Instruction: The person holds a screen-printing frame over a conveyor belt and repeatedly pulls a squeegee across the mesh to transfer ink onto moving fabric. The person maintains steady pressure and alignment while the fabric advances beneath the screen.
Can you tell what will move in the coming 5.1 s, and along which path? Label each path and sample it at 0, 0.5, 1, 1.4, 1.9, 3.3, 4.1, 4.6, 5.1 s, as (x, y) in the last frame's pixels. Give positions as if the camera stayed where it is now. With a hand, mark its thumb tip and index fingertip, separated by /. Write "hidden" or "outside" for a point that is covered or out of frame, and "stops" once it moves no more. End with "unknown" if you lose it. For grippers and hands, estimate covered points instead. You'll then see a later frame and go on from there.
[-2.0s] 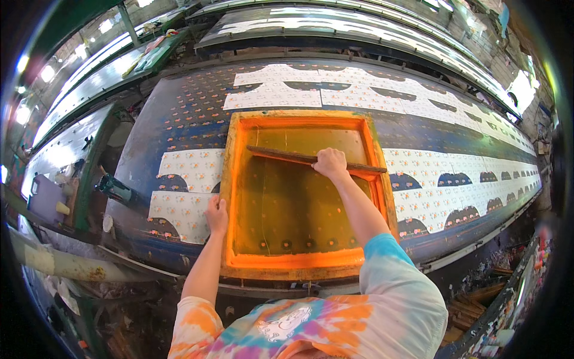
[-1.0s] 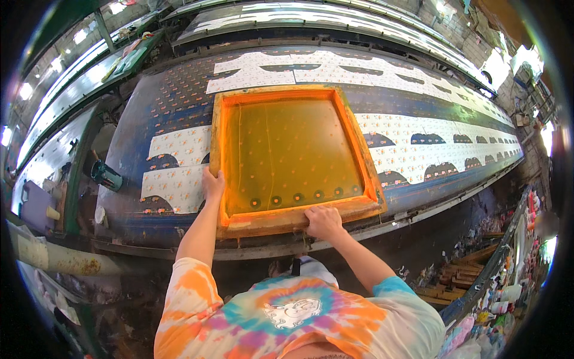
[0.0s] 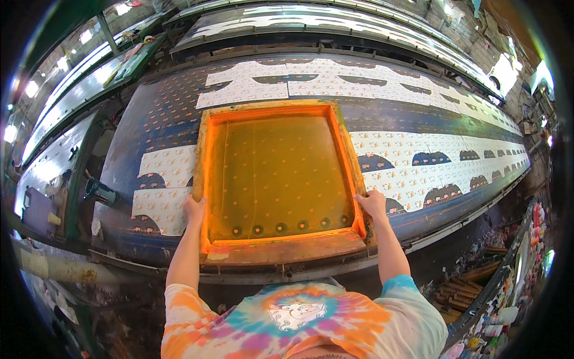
orange wooden screen-printing frame: (278, 176) (289, 161) (387, 161) (416, 160) (433, 149) (442, 161) (435, 162) stops
long wooden squeegee: (286, 249) (286, 249) (286, 249) (286, 249) (286, 249) (286, 249) (448, 207) (450, 200) (448, 196)
left hand: (205, 198)/(196, 197) (203, 181)/(194, 182) (300, 177)/(286, 176) (339, 175)/(326, 173) (381, 162)/(372, 162) (406, 177)/(399, 176) (404, 176)/(396, 166) stops
right hand: (356, 196)/(367, 200) (371, 185)/(380, 189) (443, 184)/(448, 188) (459, 181)/(462, 185) (468, 167)/(471, 170) (468, 175)/(470, 178) (463, 206)/(462, 200) (465, 201)/(466, 198) (462, 194)/(463, 191)

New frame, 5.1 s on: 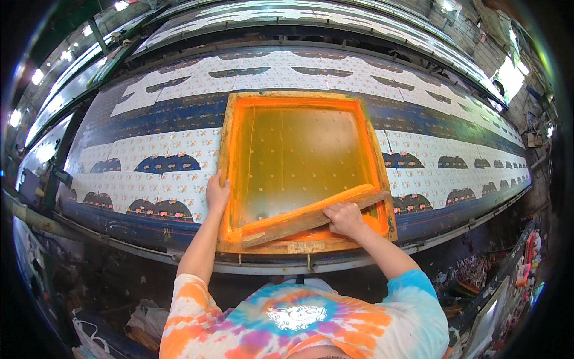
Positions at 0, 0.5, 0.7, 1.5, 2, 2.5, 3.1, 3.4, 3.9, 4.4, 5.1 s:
orange wooden screen-printing frame: (302, 165) (299, 166) (298, 165) (298, 164) (300, 166) (303, 166) (306, 166) (308, 166) (307, 164) (324, 154) (409, 157)
long wooden squeegee: (316, 217) (304, 149) (302, 133) (303, 117) (305, 140) (311, 210) (308, 238) stops
left hand: (227, 181)/(219, 170) (224, 182)/(219, 176) (225, 184)/(218, 177) (225, 183)/(218, 176) (224, 183)/(218, 177) (225, 179)/(218, 172) (227, 179)/(217, 169) (227, 181)/(214, 179) (226, 181)/(216, 181) (234, 168)/(223, 167) (332, 167)/(319, 167)
right hand: (332, 220)/(332, 216) (317, 148)/(316, 145) (309, 129)/(312, 127) (308, 114)/(314, 112) (308, 137)/(316, 133) (324, 213)/(324, 209) (318, 255)/(325, 238) (384, 187)/(391, 186) (379, 193)/(385, 194) (396, 183)/(402, 186) (454, 179)/(457, 182)

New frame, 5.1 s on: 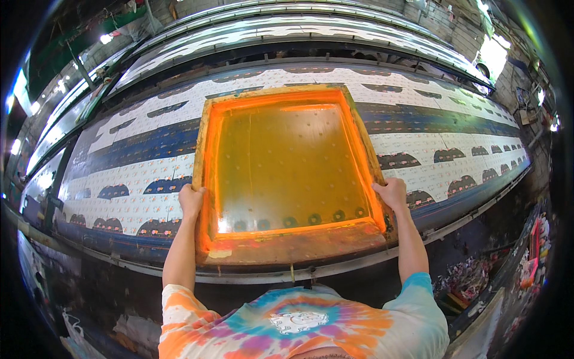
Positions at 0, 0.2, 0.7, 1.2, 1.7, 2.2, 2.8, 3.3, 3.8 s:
orange wooden screen-printing frame: (287, 167) (299, 162) (356, 153) (385, 159) (393, 160) (392, 165) stops
long wooden squeegee: (295, 246) (295, 246) (295, 246) (295, 246) (295, 246) (295, 246) (405, 223) (406, 209) (409, 218)
left hand: (204, 188)/(195, 189) (215, 184)/(206, 185) (276, 175)/(266, 178) (319, 185)/(310, 189) (329, 184)/(321, 188) (330, 186)/(320, 188) (336, 185)/(324, 186) (335, 183)/(324, 172) (336, 183)/(325, 172)
right hand: (374, 184)/(383, 187) (383, 182)/(393, 186) (420, 169)/(427, 171) (436, 176)/(442, 179) (440, 177)/(447, 182) (439, 179)/(444, 182) (428, 228)/(422, 214) (419, 210)/(417, 207) (421, 219)/(422, 214)

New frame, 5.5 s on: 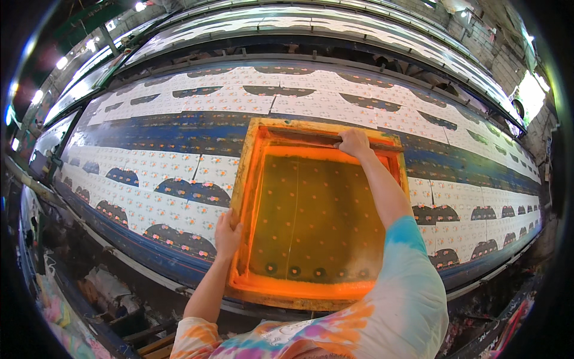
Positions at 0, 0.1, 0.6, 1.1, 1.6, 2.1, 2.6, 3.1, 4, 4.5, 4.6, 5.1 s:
orange wooden screen-printing frame: (317, 211) (319, 212) (318, 211) (324, 213) (327, 220) (325, 212) (329, 210) (395, 214) (468, 210) (476, 213) stops
long wooden squeegee: (335, 142) (336, 143) (331, 200) (320, 268) (476, 266) stops
left hand: (240, 224)/(231, 209) (240, 226)/(231, 211) (235, 212)/(233, 207) (237, 210)/(233, 203) (242, 216)/(229, 210) (240, 216)/(228, 213) (235, 211)/(225, 208) (294, 218)/(283, 214) (411, 213)/(402, 211) (440, 228)/(435, 225) stops
right hand: (334, 147)/(343, 144) (334, 149)/(343, 145) (330, 215)/(338, 210) (325, 297)/(328, 289) (381, 264)/(393, 252) (397, 250)/(404, 251) (401, 249)/(407, 252) (449, 242)/(454, 245) (493, 232)/(495, 235) stops

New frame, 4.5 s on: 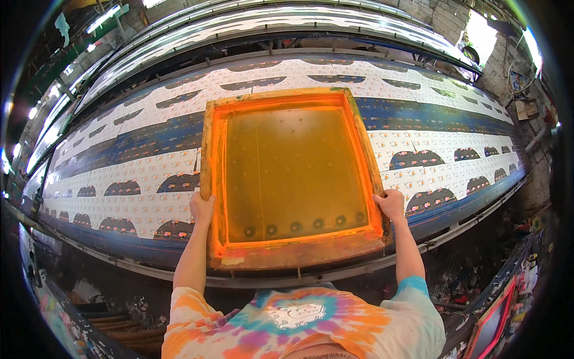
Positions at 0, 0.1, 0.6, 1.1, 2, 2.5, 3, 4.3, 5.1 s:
orange wooden screen-printing frame: (291, 172) (294, 173) (304, 174) (301, 177) (302, 178) (300, 179) (298, 176) (299, 178) (302, 178)
long wooden squeegee: (300, 252) (300, 252) (300, 252) (300, 252) (315, 246) (308, 181) (298, 125) (307, 177) (312, 249)
left hand: (213, 196)/(205, 194) (215, 197)/(208, 195) (225, 197)/(216, 195) (228, 198)/(218, 195) (230, 193)/(220, 194) (223, 197)/(217, 198) (223, 199)/(217, 199) (222, 194)/(219, 199) (230, 192)/(218, 195)
right hand: (374, 197)/(385, 199) (376, 199)/(387, 201) (383, 198)/(393, 200) (361, 221)/(368, 206) (331, 252)/(333, 246) (319, 185)/(320, 181) (301, 128)/(307, 125) (306, 182)/(317, 177) (328, 255)/(334, 237)

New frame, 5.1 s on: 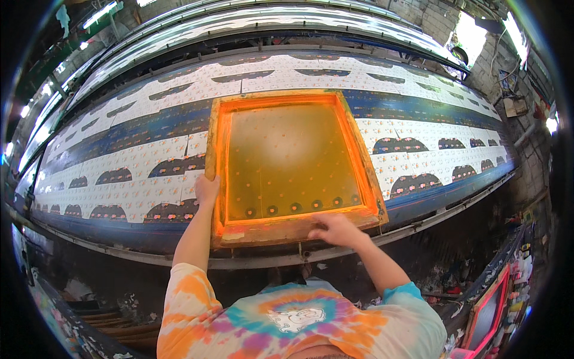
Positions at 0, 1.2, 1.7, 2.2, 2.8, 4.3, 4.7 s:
orange wooden screen-printing frame: (288, 162) (312, 145) (395, 142) (422, 145) (439, 144) (434, 149) (435, 150)
long wooden squeegee: (299, 230) (315, 222) (315, 222) (315, 222) (315, 222) (462, 188) (458, 181)
left hand: (218, 176)/(207, 179) (224, 161)/(214, 162) (316, 159)/(304, 160) (358, 154)/(347, 154) (402, 158)/(397, 158) (409, 158)/(401, 158) (407, 158)/(400, 157)
right hand: (313, 232)/(319, 215) (385, 166)/(394, 171) (443, 158)/(448, 162) (460, 160)/(463, 163) (467, 161)/(468, 163) (470, 192)/(466, 184) (462, 183)/(463, 181)

